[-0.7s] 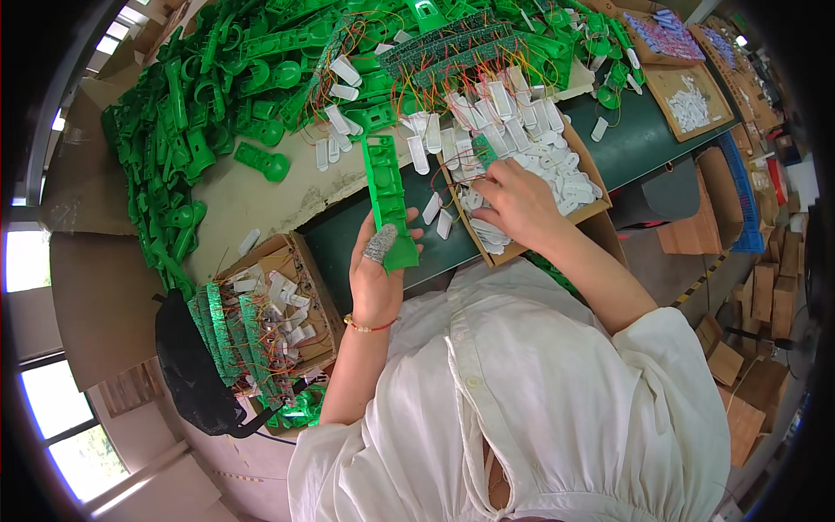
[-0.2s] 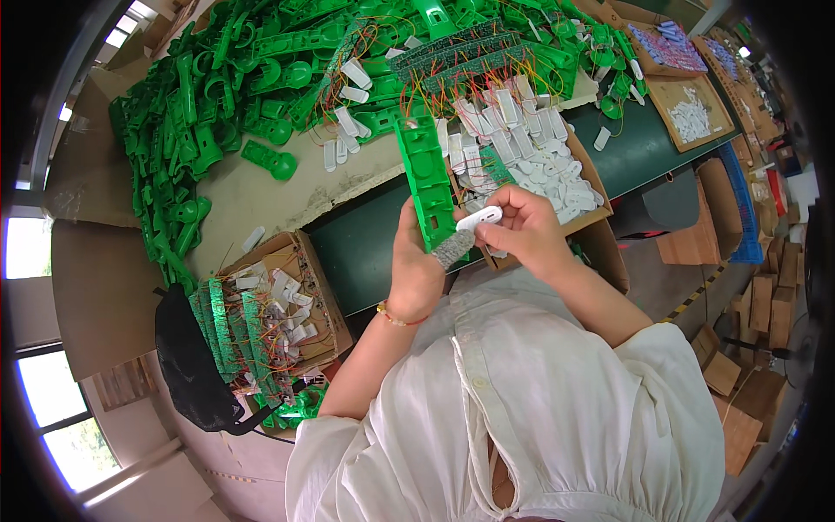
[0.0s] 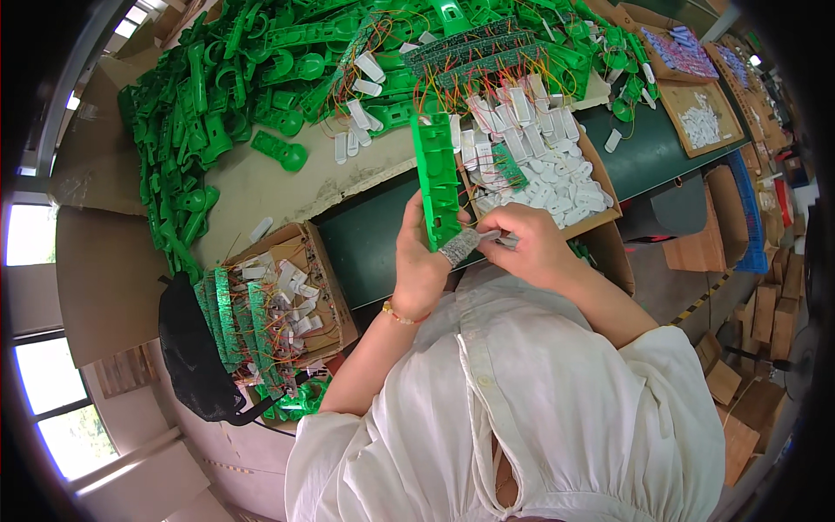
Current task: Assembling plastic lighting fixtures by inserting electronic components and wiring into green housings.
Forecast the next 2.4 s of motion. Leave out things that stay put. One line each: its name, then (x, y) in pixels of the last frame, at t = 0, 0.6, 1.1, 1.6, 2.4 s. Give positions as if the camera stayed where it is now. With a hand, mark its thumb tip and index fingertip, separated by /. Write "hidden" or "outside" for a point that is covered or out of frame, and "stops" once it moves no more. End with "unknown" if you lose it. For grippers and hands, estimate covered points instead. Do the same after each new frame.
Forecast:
green plastic housing: (438, 183) (450, 191) (459, 187) (454, 186) (466, 189)
white oval plastic switch piece: (493, 236) (460, 223) (440, 221) (438, 219) hidden
left hand: (469, 232)/(440, 185) (489, 251)/(436, 179) (461, 234)/(404, 180) (461, 227)/(379, 180) (486, 253)/(397, 186)
right hand: (484, 240)/(486, 228) (465, 226)/(469, 223) (473, 213)/(465, 212) (477, 212)/(464, 213) (496, 176)/(471, 217)

